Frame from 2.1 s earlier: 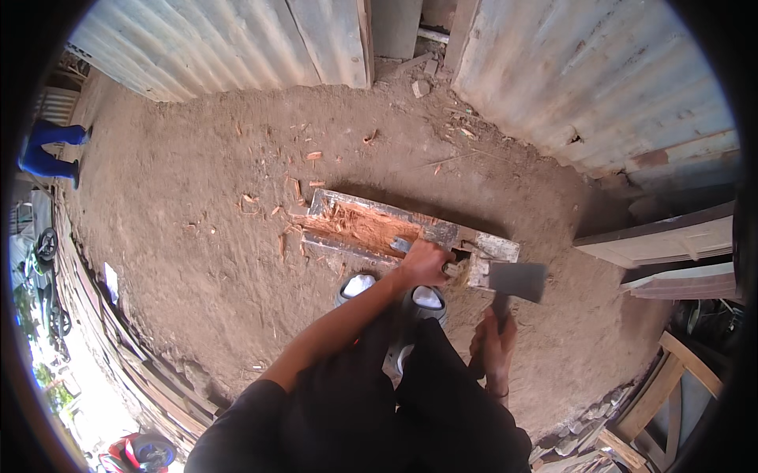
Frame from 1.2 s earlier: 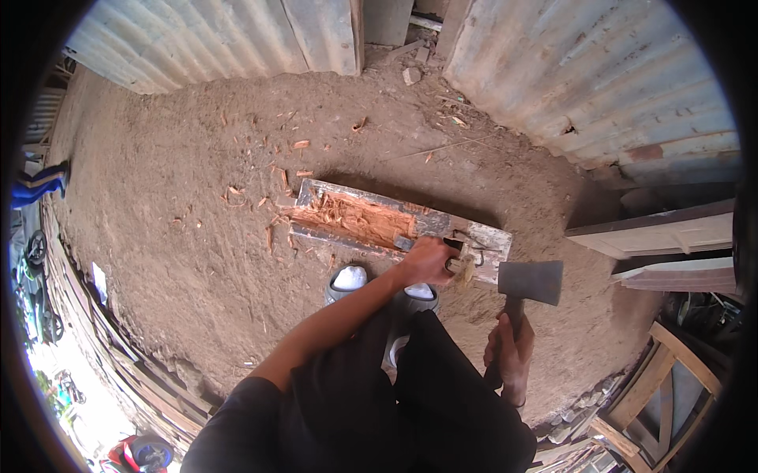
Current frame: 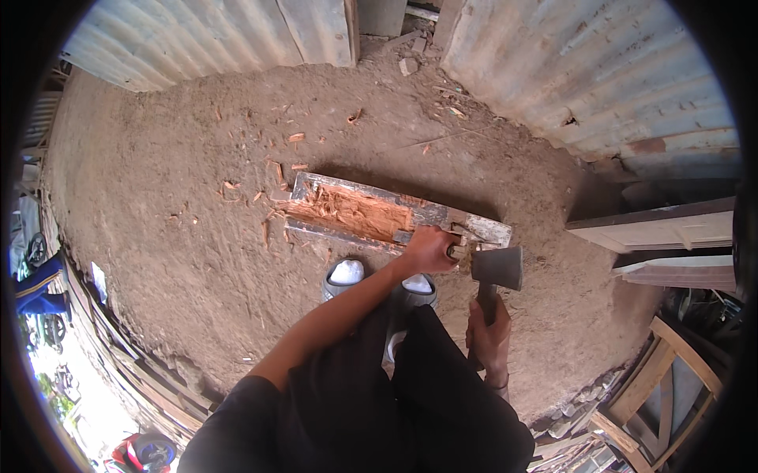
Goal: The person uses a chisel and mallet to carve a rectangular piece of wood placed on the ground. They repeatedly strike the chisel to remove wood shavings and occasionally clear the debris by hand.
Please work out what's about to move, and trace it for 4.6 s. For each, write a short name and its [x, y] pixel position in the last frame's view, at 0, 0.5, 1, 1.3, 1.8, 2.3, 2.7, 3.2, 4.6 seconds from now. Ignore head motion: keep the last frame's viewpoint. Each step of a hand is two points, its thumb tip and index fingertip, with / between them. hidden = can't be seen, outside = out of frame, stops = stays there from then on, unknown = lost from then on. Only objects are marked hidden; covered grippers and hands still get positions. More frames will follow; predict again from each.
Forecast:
chisel with frayed wooden handle: [434, 246] [430, 237] [441, 234] [447, 237] [438, 236] [435, 232] [430, 238] stops
small hatchet with dark steel head: [489, 290] [528, 299] [509, 299] [532, 295] [492, 283] [525, 294] [523, 288] [527, 296] [526, 298]
left hand: [448, 259]/[455, 245] [444, 249]/[451, 235] [446, 243]/[454, 228] [451, 246]/[460, 234] [447, 247]/[452, 234] [444, 241]/[450, 230] [442, 251]/[443, 240] [439, 248]/[447, 233] [441, 254]/[443, 243]
right hand: [479, 302]/[481, 304] [513, 307]/[510, 309] [480, 298]/[481, 299] [508, 290]/[503, 293] [479, 293]/[480, 300] [504, 292]/[498, 300] [510, 292]/[503, 300] [512, 301]/[505, 303] [506, 296]/[495, 303]

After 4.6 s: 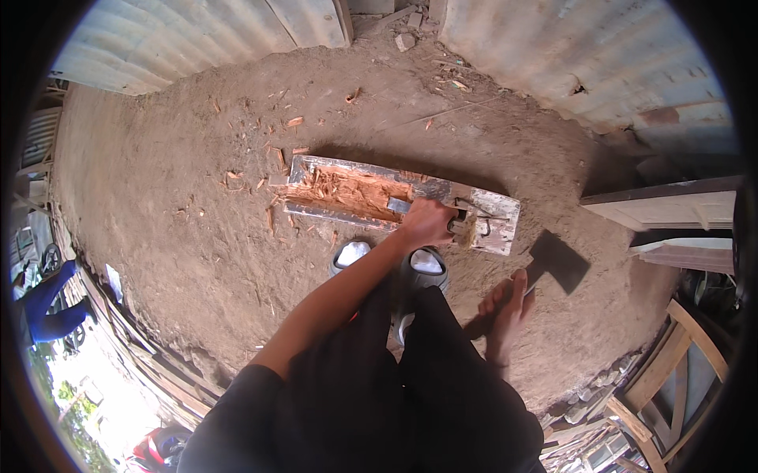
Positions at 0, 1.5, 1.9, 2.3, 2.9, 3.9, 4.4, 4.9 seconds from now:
chisel with frayed wooden handle: [431, 219] [276, 203] [287, 209] [299, 216] [325, 231] [464, 239] [468, 235] [469, 236]
small hatchet with dark steel head: [535, 277] [530, 328] [526, 313] [512, 280] [549, 306] [543, 286] [539, 286] [552, 277]
left hand: [447, 232]/[449, 221] [294, 193]/[283, 191] [303, 273]/[307, 270] [285, 287]/[291, 285] [355, 236]/[354, 224] [476, 252]/[478, 242] [480, 251]/[484, 238] [482, 250]/[483, 238]
right hand: [515, 274]/[503, 282] [509, 336]/[509, 335] [493, 353]/[498, 350] [489, 304]/[501, 301] [530, 323]/[528, 317] [533, 291]/[523, 292] [525, 293]/[521, 292] [540, 282]/[532, 283]

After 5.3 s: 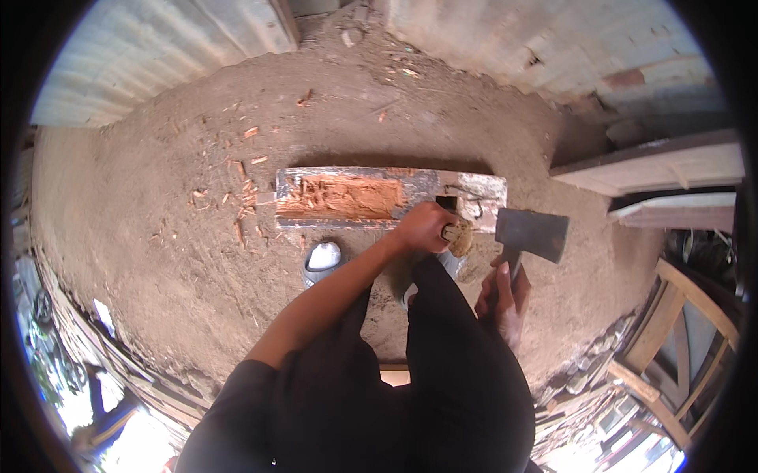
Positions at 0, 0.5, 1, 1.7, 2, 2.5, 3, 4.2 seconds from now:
chisel with frayed wooden handle: [435, 228] [430, 217] [428, 221] [412, 220] [416, 210] [435, 222] [435, 217] [440, 218]
small hatchet with dark steel head: [514, 258] [506, 267] [495, 255] [484, 247] [480, 247] [533, 267] [531, 248] [543, 277]
left hand: [447, 240]/[449, 231] [438, 226]/[443, 215] [439, 231]/[440, 221] [422, 229]/[430, 219] [429, 216]/[430, 206] [445, 231]/[446, 219] [443, 227]/[444, 214] [450, 227]/[450, 217]
right hand: [506, 263]/[496, 265] [491, 266]/[481, 273] [488, 267]/[481, 277] [483, 258]/[478, 267] [470, 262]/[468, 270] [530, 272]/[515, 278] [517, 253]/[511, 264] [527, 268]/[511, 281]

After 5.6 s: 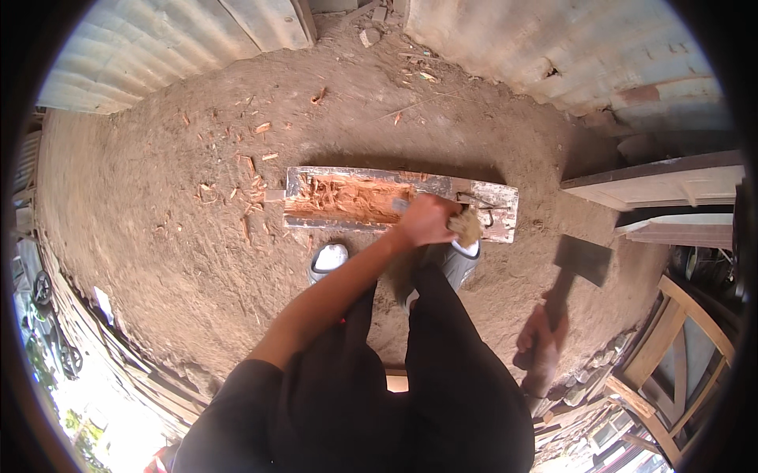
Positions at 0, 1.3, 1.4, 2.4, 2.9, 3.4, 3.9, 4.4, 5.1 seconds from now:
small hatchet with dark steel head: [566, 280] [542, 276] [516, 263] [520, 264] [518, 270] [513, 267] [525, 265] [503, 243] [504, 247]
left hand: [451, 229]/[452, 216] [459, 231]/[461, 217] [458, 231]/[459, 217] [445, 234]/[448, 221] [448, 225]/[453, 207] [442, 240]/[448, 229] [458, 232]/[457, 218] [464, 219]/[462, 207] [457, 215]/[456, 205]
right hand: [540, 306]/[546, 294] [500, 294]/[519, 277] [495, 294]/[513, 276] [494, 298]/[503, 283] [489, 305]/[499, 287] [487, 305]/[496, 283] [496, 306]/[509, 282] [498, 279]/[514, 260] [494, 282]/[507, 260]

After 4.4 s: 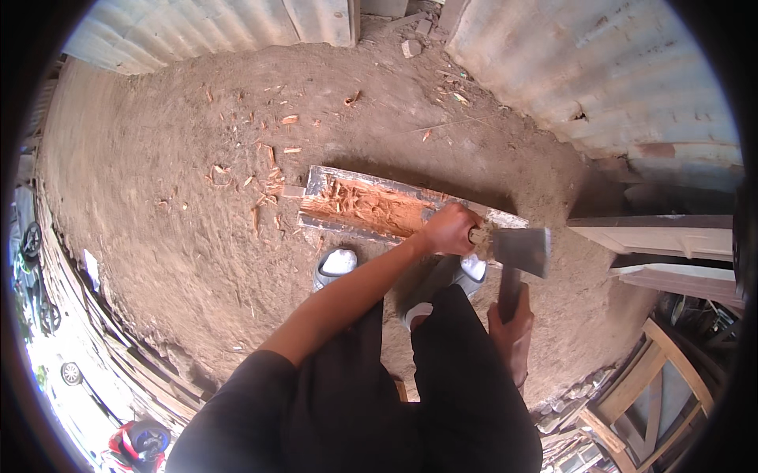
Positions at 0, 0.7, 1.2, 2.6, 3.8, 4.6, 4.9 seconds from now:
small hatchet with dark steel head: [513, 273] [513, 277] [553, 290] [531, 271] [525, 264] [557, 276] [557, 280]
left hand: [477, 244]/[477, 233] [471, 239]/[471, 229] [473, 241]/[475, 232] [471, 234]/[469, 226] [466, 227]/[468, 216] [465, 227]/[465, 219] [461, 229]/[460, 220]
right hand: [504, 306]/[521, 290] [499, 309]/[514, 290] [511, 304]/[525, 292] [511, 307]/[522, 289] [500, 301]/[512, 286] [511, 294]/[524, 280] [526, 310]/[537, 294]

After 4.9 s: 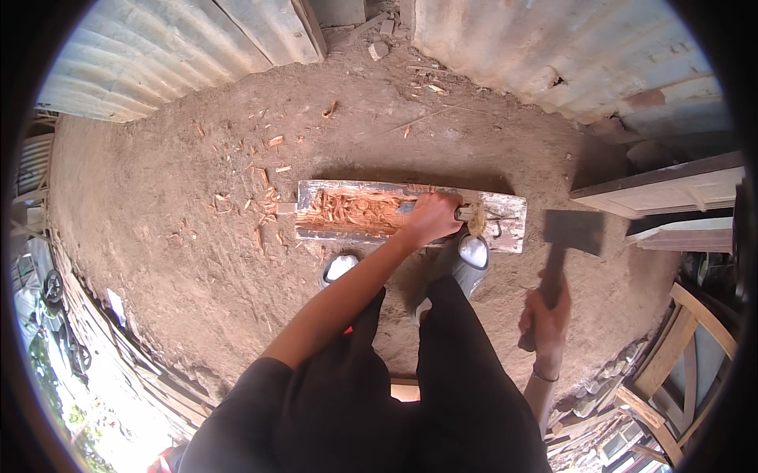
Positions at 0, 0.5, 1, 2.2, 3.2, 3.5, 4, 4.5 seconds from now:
chisel with frayed wooden handle: [444, 212] [444, 213] [443, 212] [444, 214] [437, 214] [439, 219] [434, 214] [316, 190]
small hatchet with dark steel head: [559, 254] [560, 236] [549, 250] [581, 264] [496, 248] [559, 262] [499, 251] [511, 268]
left hand: [454, 218]/[453, 209] [457, 217]/[455, 210] [458, 216]/[455, 210] [457, 221]/[455, 213] [450, 219]/[449, 211] [450, 224]/[449, 215] [446, 221]/[446, 213] [339, 171]/[335, 169]
right hand: [529, 290]/[540, 272] [532, 276]/[543, 256] [528, 294]/[538, 275] [534, 277]/[544, 267] [490, 286]/[499, 269] [503, 289]/[513, 273] [481, 289]/[491, 273] [490, 304]/[495, 288]

